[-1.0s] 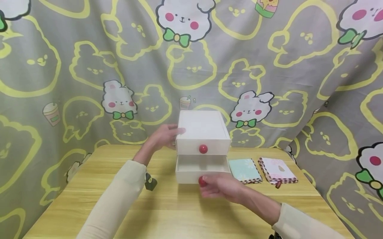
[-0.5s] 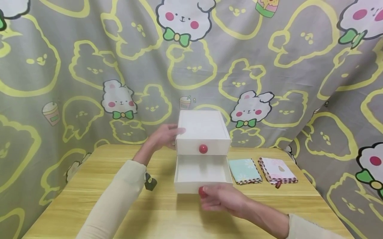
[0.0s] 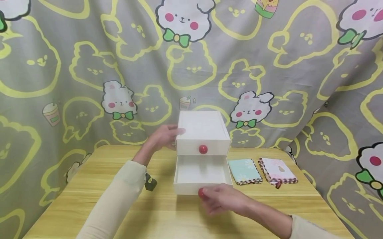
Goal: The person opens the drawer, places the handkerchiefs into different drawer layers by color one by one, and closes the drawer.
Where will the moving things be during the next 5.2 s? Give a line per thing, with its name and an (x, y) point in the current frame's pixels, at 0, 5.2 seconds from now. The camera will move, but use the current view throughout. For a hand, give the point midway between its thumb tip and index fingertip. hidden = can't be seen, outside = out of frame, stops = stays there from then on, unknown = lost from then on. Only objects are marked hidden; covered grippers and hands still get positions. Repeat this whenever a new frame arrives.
right hand: (202, 197) (288, 167)

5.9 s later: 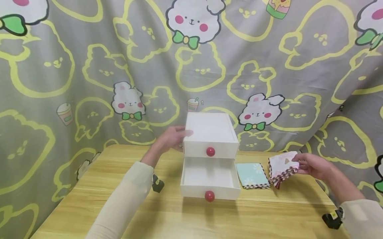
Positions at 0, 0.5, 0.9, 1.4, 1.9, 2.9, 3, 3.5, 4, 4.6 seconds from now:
pink handkerchief with checkered trim: (283, 166) (275, 158) (266, 156) (253, 162) (240, 162) (233, 164) (232, 166) (228, 170) (220, 171) (216, 174)
right hand: (293, 162) (287, 152) (280, 148) (260, 152) (245, 150) (242, 155) (241, 158) (236, 166) (228, 168) (228, 175)

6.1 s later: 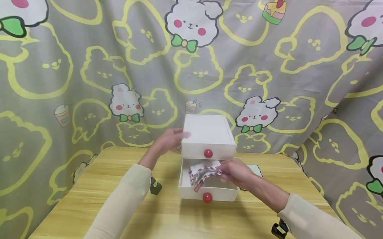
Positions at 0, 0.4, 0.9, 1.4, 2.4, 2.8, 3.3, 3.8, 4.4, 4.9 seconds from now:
right hand: (216, 170) (221, 170) (223, 169) (220, 169) (220, 172) (227, 168) (217, 174) (213, 202) (208, 201) (207, 196)

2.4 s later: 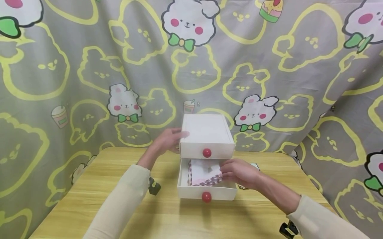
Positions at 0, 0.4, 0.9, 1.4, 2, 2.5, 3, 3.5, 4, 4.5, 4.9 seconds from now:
white drawer with red knob: (206, 187) (206, 187) (206, 187) (206, 187) (207, 186) (207, 184) (206, 177) (206, 171) (206, 167) stops
right hand: (219, 171) (226, 167) (215, 173) (211, 201) (207, 200) (206, 196) (205, 187) (206, 178) (206, 170) (206, 167) (206, 173)

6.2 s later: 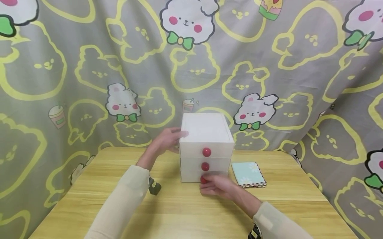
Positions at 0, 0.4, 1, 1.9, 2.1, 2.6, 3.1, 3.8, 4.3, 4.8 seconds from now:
white drawer with red knob: (205, 177) (205, 177) (205, 177) (205, 185) (205, 187) (206, 187) (206, 191) (206, 199) stops
right hand: (203, 180) (203, 181) (203, 181) (202, 197) (202, 200) (203, 200) (203, 208) (205, 224) (205, 227) (213, 223)

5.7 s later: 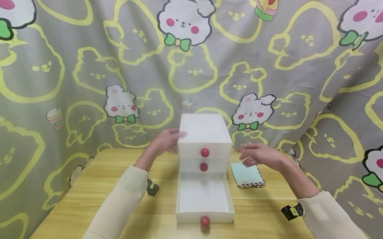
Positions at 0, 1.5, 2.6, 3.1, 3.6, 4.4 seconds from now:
right hand: (241, 152) (260, 164) (258, 175) stops

